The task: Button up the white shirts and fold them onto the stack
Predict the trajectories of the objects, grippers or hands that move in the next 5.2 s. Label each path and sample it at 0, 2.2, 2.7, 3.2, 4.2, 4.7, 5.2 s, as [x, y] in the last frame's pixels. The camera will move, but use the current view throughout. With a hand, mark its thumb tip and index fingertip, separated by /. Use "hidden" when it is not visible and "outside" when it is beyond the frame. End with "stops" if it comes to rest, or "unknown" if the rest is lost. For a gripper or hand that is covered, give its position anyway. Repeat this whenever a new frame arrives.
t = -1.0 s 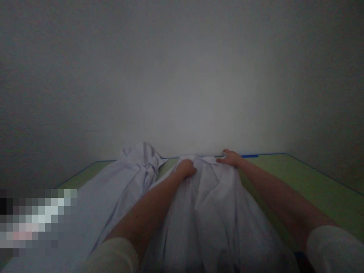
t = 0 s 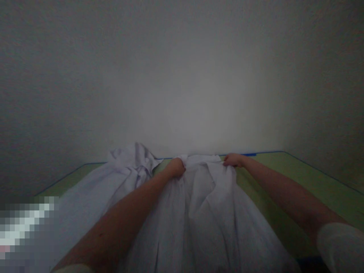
white button-up shirt: [204, 216] [200, 219] [194, 215] [191, 214] [189, 216] stops
right hand: [225, 167]/[225, 166] [203, 170]/[206, 177] [197, 156]/[200, 159] [186, 165]/[185, 163] [184, 171]/[182, 173] [185, 169]/[185, 174] [183, 171]/[181, 171]

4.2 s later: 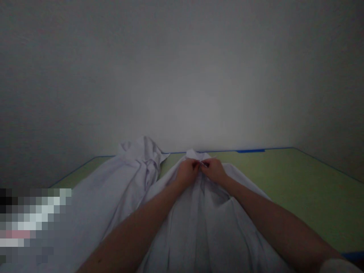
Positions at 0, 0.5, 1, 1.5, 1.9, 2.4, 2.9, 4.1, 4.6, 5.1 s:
white button-up shirt: [207, 216] [207, 216] [207, 216] [206, 214] [204, 215] [205, 210] [200, 204] [199, 221] [196, 217] [196, 220]
left hand: [199, 166]/[202, 165] [198, 167]/[202, 166] [198, 164]/[199, 165] [198, 165]/[199, 161] [196, 166]/[201, 162] [191, 168]/[192, 166] [183, 151]/[184, 153] [186, 174]/[185, 173] [188, 175]/[186, 178] [187, 175]/[187, 177]
right hand: [202, 167]/[200, 168] [202, 164]/[202, 170] [200, 166]/[199, 167] [199, 163]/[200, 166] [200, 165]/[201, 168] [208, 161]/[197, 163] [201, 149]/[205, 150] [189, 166]/[193, 165] [189, 172]/[191, 175] [189, 173]/[190, 176]

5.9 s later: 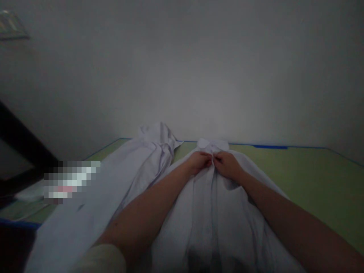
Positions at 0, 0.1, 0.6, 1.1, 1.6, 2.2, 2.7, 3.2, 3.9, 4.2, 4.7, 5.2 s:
white button-up shirt: [217, 206] [217, 207] [216, 210] [214, 213] [213, 214] [215, 215] [214, 225] [213, 229] [211, 229] [209, 232] [209, 236] [210, 237]
left hand: [212, 159]/[213, 160] [213, 160]/[212, 160] [211, 163]/[210, 162] [208, 164]/[208, 163] [208, 166]/[208, 163] [205, 162]/[205, 160] [207, 190]/[205, 191] [208, 183]/[206, 184] [206, 191]/[206, 184] [206, 192]/[204, 187] [203, 196]/[203, 191] [207, 197]/[202, 193]
right hand: [215, 159]/[214, 163] [216, 159]/[212, 163] [213, 164]/[210, 165] [210, 164]/[208, 164] [211, 166]/[211, 169] [225, 190]/[227, 181] [227, 182]/[226, 178] [211, 181]/[213, 187] [211, 190]/[207, 190] [209, 193]/[206, 193] [209, 195]/[206, 196] [211, 195]/[207, 198]

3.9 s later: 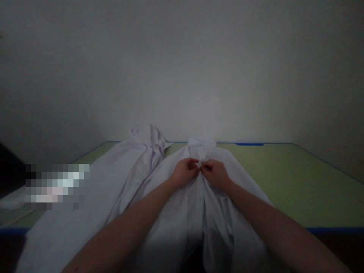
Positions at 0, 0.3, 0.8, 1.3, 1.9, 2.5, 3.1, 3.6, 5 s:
white button-up shirt: [205, 197] [204, 200] [204, 202] [204, 203] [205, 203] [208, 206] [215, 211] [212, 215] [212, 218]
left hand: [200, 169]/[200, 164] [200, 171]/[198, 167] [198, 174]/[197, 170] [200, 175]/[196, 172] [200, 175]/[199, 171] [200, 173]/[205, 172] [205, 173]/[207, 167] [206, 199]/[206, 202] [209, 197]/[208, 198]
right hand: [203, 168]/[200, 168] [201, 171]/[199, 172] [202, 172]/[200, 173] [204, 172]/[201, 175] [201, 176]/[202, 177] [210, 180]/[209, 180] [228, 207]/[226, 198] [226, 203]/[223, 205] [212, 210]/[207, 201]

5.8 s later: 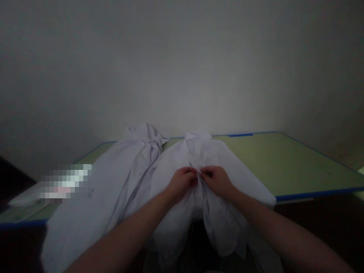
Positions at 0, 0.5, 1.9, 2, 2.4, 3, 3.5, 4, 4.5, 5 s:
white button-up shirt: [202, 191] [204, 192] [205, 192] [205, 192] [204, 191] [205, 197] [205, 200] stops
left hand: [197, 178]/[198, 174] [198, 177]/[197, 175] [199, 178]/[200, 172] [200, 181]/[201, 176] [202, 219]/[200, 225] [203, 214]/[200, 216] [191, 217]/[190, 216] [183, 214]/[193, 210] [200, 229]/[200, 214] [206, 230]/[206, 222]
right hand: [201, 175]/[197, 176] [204, 180]/[199, 180] [204, 178]/[205, 181] [205, 186]/[207, 183] [226, 213]/[231, 216] [227, 213]/[231, 216] [226, 214]/[228, 217] [231, 202]/[237, 210] [207, 221]/[207, 225] [212, 230]/[210, 229]

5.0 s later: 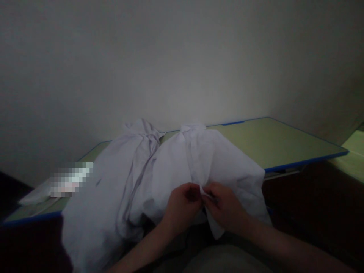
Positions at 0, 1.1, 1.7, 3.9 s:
left hand: [202, 200]/[202, 194] [204, 202]/[201, 194] [203, 198]/[200, 194] [141, 159]/[145, 161]
right hand: [207, 197]/[205, 197] [207, 200]/[206, 201] [208, 201]/[208, 200] [240, 148]/[239, 146]

